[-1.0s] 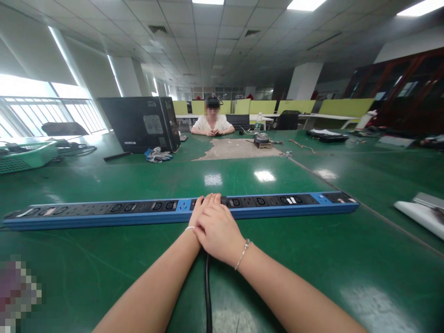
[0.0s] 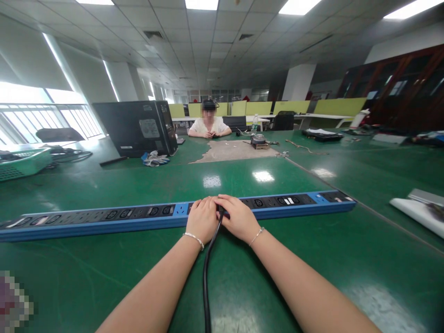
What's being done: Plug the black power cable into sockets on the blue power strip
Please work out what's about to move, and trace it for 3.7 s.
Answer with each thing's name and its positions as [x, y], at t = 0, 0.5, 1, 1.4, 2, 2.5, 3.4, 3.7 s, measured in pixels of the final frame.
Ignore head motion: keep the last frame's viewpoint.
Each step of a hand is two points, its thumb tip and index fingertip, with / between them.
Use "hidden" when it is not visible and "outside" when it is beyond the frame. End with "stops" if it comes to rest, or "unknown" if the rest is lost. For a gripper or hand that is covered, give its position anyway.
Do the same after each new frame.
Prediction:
black power cable: [207, 259] [208, 261] [206, 261] [207, 259] [211, 258] [284, 249] [289, 262] [291, 267]
left hand: [216, 212]/[219, 202] [216, 207]/[216, 201] [216, 207]/[216, 202] [216, 207]/[215, 201] [218, 207]/[215, 202] [228, 214]/[214, 201] stops
right hand: [220, 213]/[212, 201] [218, 205]/[214, 200] [217, 204]/[214, 201] [217, 203]/[220, 200] [219, 195]/[219, 197] [263, 182]/[257, 185] [269, 199]/[268, 191] [269, 199]/[268, 192]

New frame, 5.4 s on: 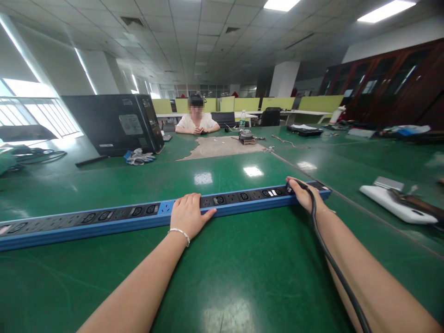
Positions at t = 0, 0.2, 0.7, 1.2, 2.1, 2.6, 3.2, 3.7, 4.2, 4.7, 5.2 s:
black power cable: hidden [324, 246] [319, 248] [316, 246] [335, 246] [330, 242] [328, 241] [326, 242] stops

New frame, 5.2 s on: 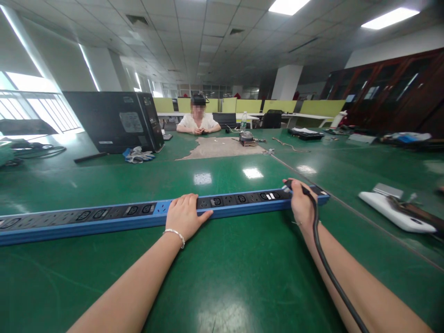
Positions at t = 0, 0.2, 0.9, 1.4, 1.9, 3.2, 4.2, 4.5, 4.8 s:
black power cable: [319, 248] [295, 252] [280, 251] [272, 247] [275, 253] [270, 243] [218, 248] [208, 251] [205, 254]
left hand: [210, 210]/[198, 197] [210, 210]/[198, 197] [211, 210]/[199, 197] [210, 210]/[199, 197] [211, 210]/[198, 197] [210, 210]/[199, 197] [204, 209]/[198, 193] [200, 209]/[201, 190] [202, 210]/[208, 192]
right hand: [294, 182]/[286, 181] [263, 187]/[260, 184] [251, 192]/[250, 190] [252, 196]/[253, 188] [251, 195]/[252, 188] [253, 197]/[253, 189] [204, 194]/[203, 192] [200, 197]/[203, 197] [207, 208]/[207, 194]

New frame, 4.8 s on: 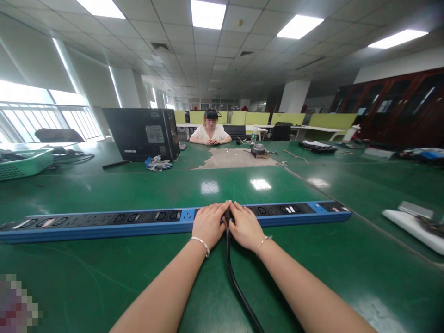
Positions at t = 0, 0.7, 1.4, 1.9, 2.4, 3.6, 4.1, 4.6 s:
black power cable: [229, 264] [228, 263] [225, 259] [170, 265] [169, 272] [157, 268] [125, 283] [126, 286]
left hand: [224, 219]/[230, 202] [229, 216]/[232, 205] [228, 208]/[229, 197] [192, 203]/[193, 197] [190, 213]/[191, 206] [164, 200]/[160, 189] [147, 212]/[146, 204] [146, 214]/[146, 206]
right hand: [230, 218]/[227, 204] [240, 228]/[230, 209] stops

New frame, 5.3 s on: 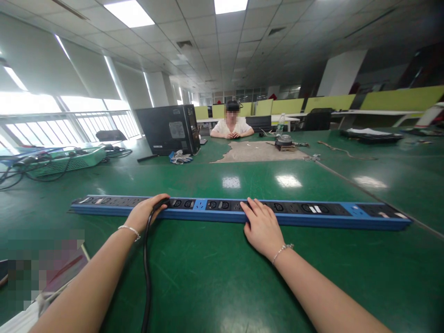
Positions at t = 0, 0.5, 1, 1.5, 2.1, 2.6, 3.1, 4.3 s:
black power cable: [146, 256] [146, 257] [148, 256] [149, 258] [172, 257] [178, 261] [178, 262] [205, 258]
left hand: [166, 206]/[169, 198] [168, 205]/[170, 198] [168, 206]/[169, 198] [166, 203]/[167, 196] [195, 202]/[197, 193] [201, 205]/[205, 197] [202, 207]/[204, 199] [232, 202]/[234, 193]

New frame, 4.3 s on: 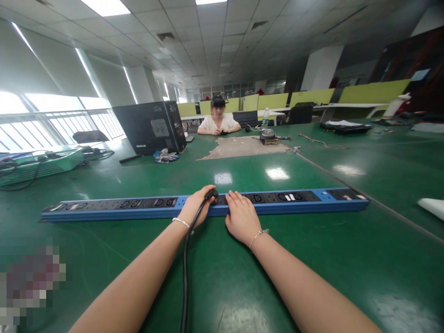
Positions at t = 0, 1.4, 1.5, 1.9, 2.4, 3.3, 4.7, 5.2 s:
black power cable: [186, 253] [202, 252] [202, 252] [204, 255] [205, 255] [286, 253] [284, 264] [288, 260]
left hand: [212, 197]/[215, 188] [216, 209]/[217, 192] [214, 208]/[215, 193] [216, 206]/[213, 194] [217, 207]/[213, 194] [225, 210]/[214, 194] stops
right hand: [229, 214]/[226, 196] [219, 209]/[215, 194] [218, 208]/[214, 195] [220, 202]/[213, 197] [220, 201]/[215, 196] [270, 189]/[268, 182] [271, 200]/[266, 190] [273, 192]/[272, 185]

